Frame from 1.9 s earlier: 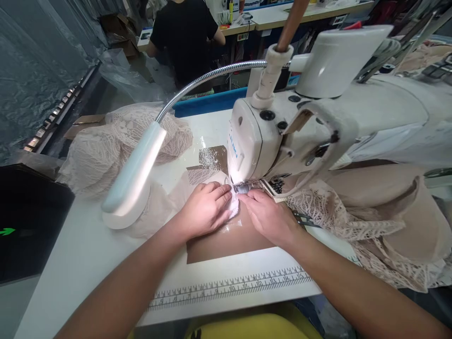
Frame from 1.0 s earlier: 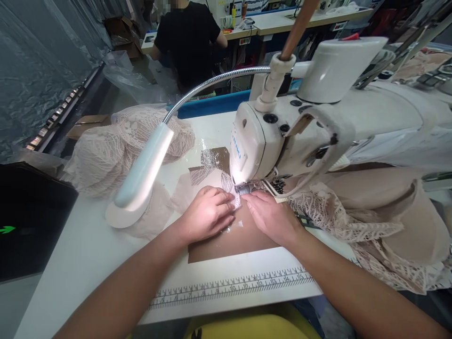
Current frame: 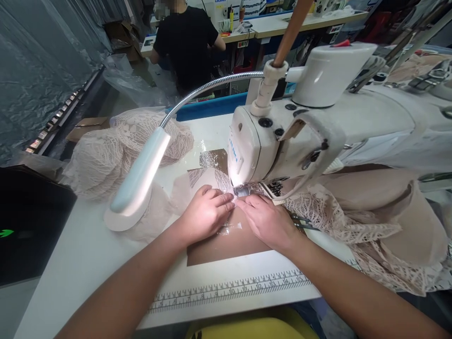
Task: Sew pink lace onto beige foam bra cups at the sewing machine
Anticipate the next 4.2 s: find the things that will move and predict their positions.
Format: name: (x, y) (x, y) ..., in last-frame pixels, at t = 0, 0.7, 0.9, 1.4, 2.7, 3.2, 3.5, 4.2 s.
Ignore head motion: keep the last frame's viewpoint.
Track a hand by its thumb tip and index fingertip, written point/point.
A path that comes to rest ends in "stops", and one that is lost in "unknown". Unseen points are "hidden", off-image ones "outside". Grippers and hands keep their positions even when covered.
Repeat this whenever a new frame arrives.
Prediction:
beige foam bra cup with pink lace: (203, 186) (196, 177) (189, 185) (182, 182) stops
beige foam bra cup with pink lace: (140, 217) (140, 217) (140, 217) (116, 258) (228, 243) (219, 230) (218, 230) (216, 223)
left hand: (231, 211)/(238, 207) (211, 188)/(218, 182) (195, 188)/(192, 173) (96, 261)/(102, 245) (239, 220)/(236, 199) (229, 215)/(236, 197) (232, 215)/(240, 206) (227, 208)/(236, 200)

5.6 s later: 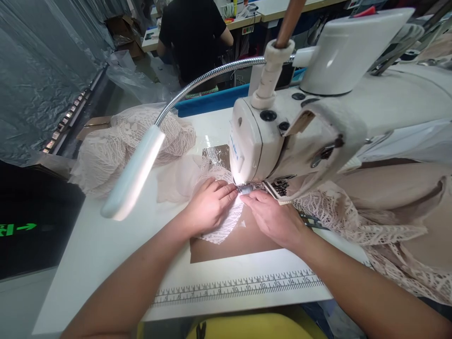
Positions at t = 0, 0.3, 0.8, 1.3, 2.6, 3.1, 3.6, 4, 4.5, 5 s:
beige foam bra cup with pink lace: (218, 213) (216, 206) (215, 200) (216, 199) (213, 193) (214, 191) (212, 191) (213, 192) (213, 192) (211, 186)
left hand: (230, 204)/(241, 193) (229, 203)/(236, 188) (229, 213)/(241, 203) (229, 211)/(240, 200) (235, 213)/(229, 217) (234, 217)/(238, 216) (236, 223)/(238, 219) (235, 224)/(240, 218) (237, 211)/(242, 200) (233, 209)/(240, 199)
right hand: (253, 203)/(240, 197) (253, 205)/(238, 198) (253, 208)/(240, 204) (253, 210)/(240, 207) (256, 220)/(243, 221) (248, 226)/(242, 226) (250, 229)/(241, 228) (254, 222)/(245, 221) (255, 221)/(246, 222) (256, 210)/(243, 203)

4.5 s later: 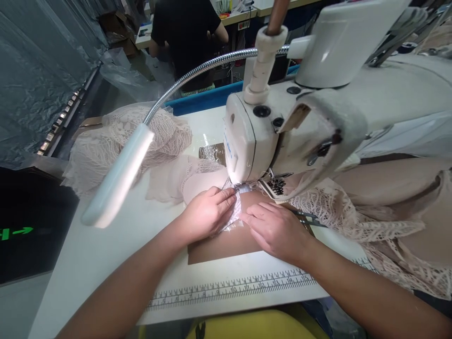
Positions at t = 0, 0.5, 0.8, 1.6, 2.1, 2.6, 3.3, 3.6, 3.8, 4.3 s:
beige foam bra cup with pink lace: (210, 191) (207, 186) (204, 183) (204, 183) (215, 206) (216, 203) (214, 198) (214, 195) (212, 193) (210, 190)
left hand: (235, 211)/(239, 199) (230, 208)/(237, 198) (226, 202)/(235, 193) (227, 202)/(233, 188) (236, 227)/(232, 213) (236, 223)/(239, 200) (232, 219)/(238, 201) (232, 216)/(239, 204) (232, 213)/(237, 198) (226, 212)/(237, 199)
right hand: (253, 220)/(243, 221) (253, 209)/(240, 202) (253, 204)/(240, 198) (251, 204)/(238, 197) (257, 204)/(243, 199) (255, 212)/(242, 209) (249, 221)/(244, 222) (249, 221)/(246, 222) (248, 218)/(243, 216) (247, 217)/(240, 212)

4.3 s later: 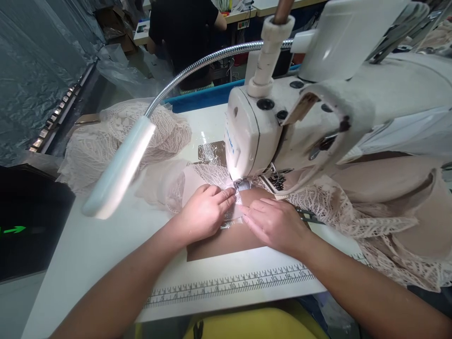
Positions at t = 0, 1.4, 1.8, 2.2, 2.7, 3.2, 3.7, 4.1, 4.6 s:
beige foam bra cup with pink lace: (209, 187) (218, 248) (215, 245) (209, 271) (206, 284) (211, 283) (212, 293) (221, 283) (225, 295)
small dark thread snips: hidden (290, 211) (295, 225) (243, 218) (233, 227) (233, 225) (227, 228) (237, 223) (242, 234)
left hand: (225, 209)/(236, 197) (228, 283)/(248, 273) (212, 213)/(208, 184) (217, 222)/(220, 213) (222, 231)/(227, 226) (223, 235)/(222, 235) (228, 241)/(207, 242) (208, 240)/(215, 224) (196, 248)/(196, 236)
right hand: (246, 214)/(240, 209) (310, 219)/(283, 207) (299, 227)/(291, 223) (254, 223)/(236, 208) (228, 225)/(221, 221) (230, 225)/(225, 223) (224, 226)/(222, 228) (225, 228)/(228, 229) (228, 236)/(229, 236)

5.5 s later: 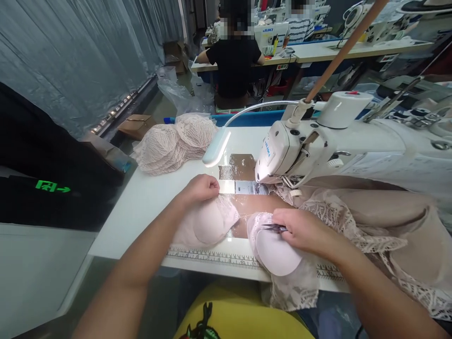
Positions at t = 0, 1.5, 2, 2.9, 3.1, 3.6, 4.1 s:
beige foam bra cup with pink lace: (208, 221) (225, 233) (222, 232) (225, 228) (226, 227) (226, 232) (228, 228)
beige foam bra cup with pink lace: (279, 252) (277, 263) stops
small dark thread snips: (274, 227) (254, 201) (249, 202) (246, 198) (243, 202) (245, 201) (252, 203)
left hand: (218, 192)/(219, 191) (227, 219)/(223, 216) (232, 210)/(231, 206) (241, 203)/(242, 208) (242, 205)/(238, 212) (244, 209)/(238, 215) (226, 185)/(235, 199)
right hand: (285, 230)/(283, 236) (245, 206)/(242, 203) (238, 205)/(241, 210) (245, 202)/(240, 198) (243, 204)/(240, 202) stops

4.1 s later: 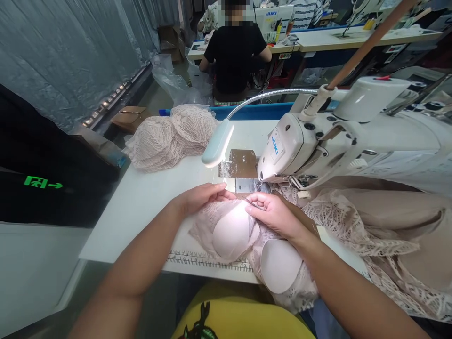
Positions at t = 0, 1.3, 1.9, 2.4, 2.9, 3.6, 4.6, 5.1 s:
beige foam bra cup with pink lace: (230, 232) (222, 233) (226, 234) (226, 234) (221, 244) (105, 106) (153, 140) (153, 140)
beige foam bra cup with pink lace: (282, 266) (282, 266) (282, 266) (282, 266) (278, 272) (172, 109) (194, 121) (194, 121)
beige bra cup with loose pink lace: hidden hidden hidden hidden hidden hidden (352, 205) (330, 257)
small dark thread snips: (254, 203) (249, 207) (248, 206) (251, 201) (304, 244) hidden hidden hidden
left hand: (227, 184)/(236, 199) (239, 211)/(239, 211) (244, 213)/(241, 218) (244, 213)/(241, 217) (233, 233)/(237, 226) (121, 117)/(126, 108) (202, 191)/(206, 180) (334, 234)/(338, 257)
right hand: (245, 207)/(244, 205) (241, 211)/(243, 212) (245, 211)/(241, 206) (245, 203)/(242, 202) (288, 241)/(294, 248) (183, 125)/(177, 120) (335, 218)/(329, 213) (319, 289)/(310, 287)

